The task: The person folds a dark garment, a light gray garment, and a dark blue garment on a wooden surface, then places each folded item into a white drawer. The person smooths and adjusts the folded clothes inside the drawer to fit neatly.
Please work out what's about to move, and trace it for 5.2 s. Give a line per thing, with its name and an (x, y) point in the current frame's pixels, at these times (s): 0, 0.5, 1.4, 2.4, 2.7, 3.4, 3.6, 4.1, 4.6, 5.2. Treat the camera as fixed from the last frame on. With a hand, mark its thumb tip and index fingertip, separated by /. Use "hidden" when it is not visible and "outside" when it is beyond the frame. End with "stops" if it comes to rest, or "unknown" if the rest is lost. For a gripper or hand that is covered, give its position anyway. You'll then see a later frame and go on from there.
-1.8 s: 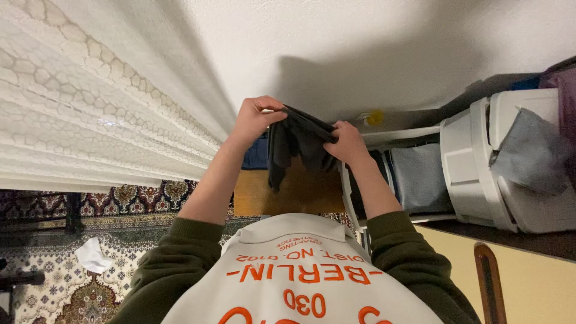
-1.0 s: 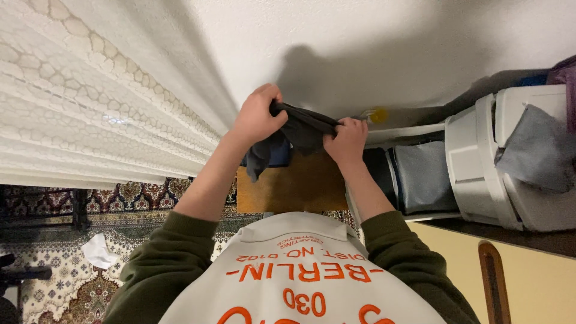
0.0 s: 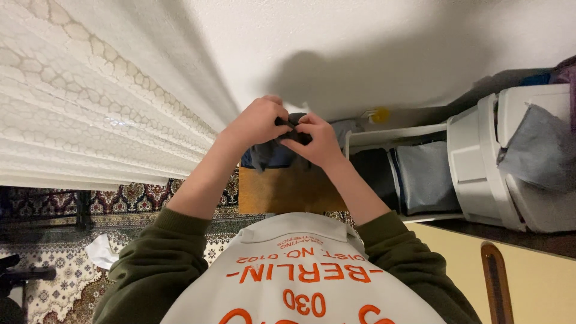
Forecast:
dark gray garment: (281, 144) (282, 148) (284, 130) (286, 121) (304, 109) (337, 104) (336, 107) (338, 101) (342, 105) (341, 110)
left hand: (286, 127)/(285, 124) (288, 130)/(284, 127) (261, 98)/(256, 98) (221, 83)/(218, 75) (216, 97)/(212, 89) (231, 115)/(227, 109) (228, 113)/(225, 111) (229, 108)/(226, 105) (227, 108)/(225, 105) (235, 101)/(225, 105)
right hand: (285, 139)/(295, 136) (301, 140)/(303, 142) (328, 160)/(330, 155) (361, 146)/(365, 139) (408, 106)/(412, 102) (452, 68)/(456, 52) (449, 71)/(470, 43) (473, 61)/(476, 56) (469, 73)/(476, 66) (457, 96)/(462, 92)

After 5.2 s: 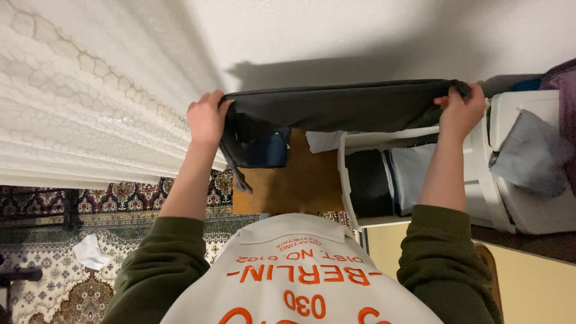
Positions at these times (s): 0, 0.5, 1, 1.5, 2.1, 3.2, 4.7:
dark gray garment: (337, 106) (306, 137) (292, 150) (277, 158) (286, 171) (294, 155) (282, 116)
left hand: (230, 98)/(221, 102) (250, 122)/(244, 122) (275, 128)/(272, 127) (298, 143)/(292, 141) (261, 146)/(264, 143) (261, 122)/(272, 133) (279, 95)/(251, 64)
right hand: (452, 90)/(457, 86) (416, 126)/(414, 126) (378, 152)/(385, 147) (281, 154)/(299, 156) (294, 159)/(288, 161) (322, 147)/(309, 134) (328, 115)/(326, 108)

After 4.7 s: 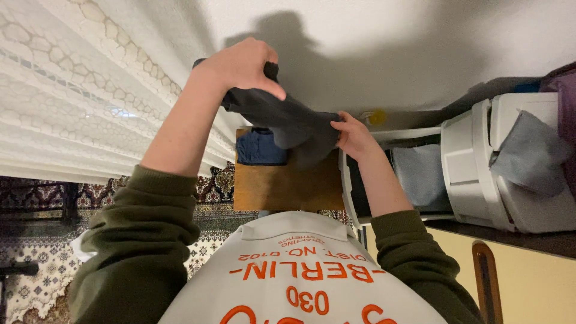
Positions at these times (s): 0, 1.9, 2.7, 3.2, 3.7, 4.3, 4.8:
dark gray garment: (288, 119) (281, 98) (287, 100) (292, 140) (306, 140) (308, 143) (298, 122)
left hand: (287, 98)/(261, 67) (282, 49)/(272, 19) (276, 52)/(265, 32) (274, 18)/(277, 20) (252, 107)/(284, 129) (279, 123)/(279, 115) (261, 81)/(250, 95)
right hand: (332, 120)/(331, 113) (314, 109)/(313, 103) (321, 128)/(310, 121) (333, 132)/(319, 131) (338, 138)/(325, 131) (352, 128)/(342, 116) (345, 111)/(349, 96)

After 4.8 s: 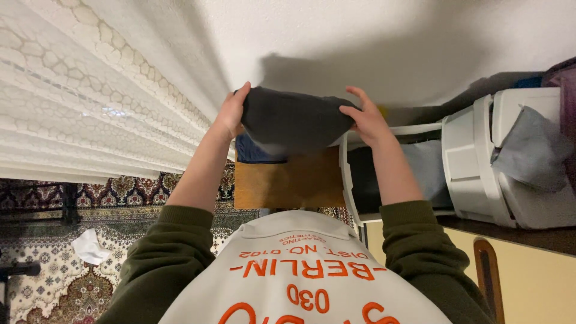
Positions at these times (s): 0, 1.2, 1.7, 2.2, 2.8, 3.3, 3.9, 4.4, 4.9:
dark gray garment: (293, 119) (298, 124) (296, 133) (294, 127) (294, 129) (282, 132) (274, 141) (287, 115) (282, 168)
left hand: (254, 78)/(244, 92) (264, 123)/(269, 97) (264, 123)/(274, 101) (263, 119)/(269, 100) (260, 113)/(265, 100) (249, 109)/(251, 103) (241, 118)/(244, 111) (248, 114)/(255, 105) (256, 202)/(261, 196)
right hand: (341, 107)/(345, 91) (330, 117)/(336, 93) (328, 121)/(338, 103) (331, 121)/(337, 114) (329, 123)/(341, 116) (317, 137)/(321, 125) (310, 139)/(316, 132) (331, 136)/(330, 123) (313, 212)/(309, 202)

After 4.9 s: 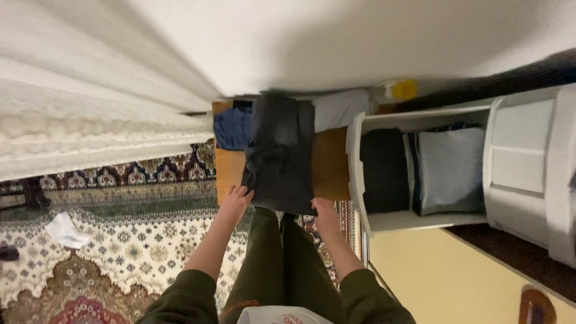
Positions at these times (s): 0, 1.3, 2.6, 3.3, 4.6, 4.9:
dark gray garment: (281, 157) (282, 151) (281, 140) (276, 144) (292, 188) (294, 188)
left hand: (245, 201)/(252, 194) (254, 155)/(248, 153) (274, 135)/(278, 122) (265, 135)/(257, 119) (271, 203)/(268, 207) (261, 199)/(258, 188)
right hand: (316, 217)/(312, 205) (312, 156)/(325, 161) (281, 134)/(284, 120) (283, 137)/(295, 122) (317, 197)/(323, 198) (314, 195)/(322, 186)

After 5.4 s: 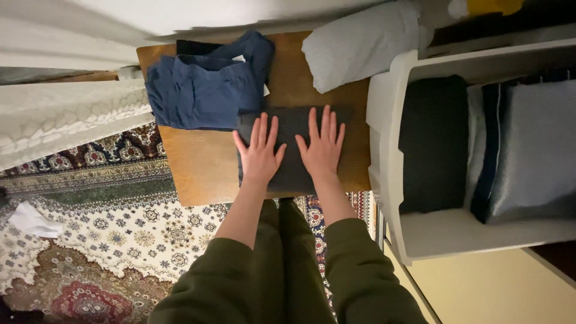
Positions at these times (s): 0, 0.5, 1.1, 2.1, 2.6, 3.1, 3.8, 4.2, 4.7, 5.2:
dark gray garment: (291, 148) (288, 146) (287, 145) (291, 145) (292, 142) (300, 119) (332, 81) (401, 68) (552, 82) (537, 95)
left hand: (285, 143)/(276, 118) (232, 152)/(220, 150) (244, 160)/(240, 172) (259, 142)/(245, 165) (255, 135)/(241, 161) (255, 107)/(239, 135) (275, 53)/(255, 89) (354, 9)/(317, 51) (544, 14)/(493, 32) (541, 30)/(491, 43)
right hand: (296, 135)/(312, 109) (324, 149)/(342, 135) (323, 164)/(326, 169) (323, 148)/(329, 154) (328, 144)/(334, 151) (345, 125)/(352, 134) (389, 102)/(392, 105) (456, 112)/(462, 114) (563, 141)/(555, 145) (526, 145)/(532, 153)

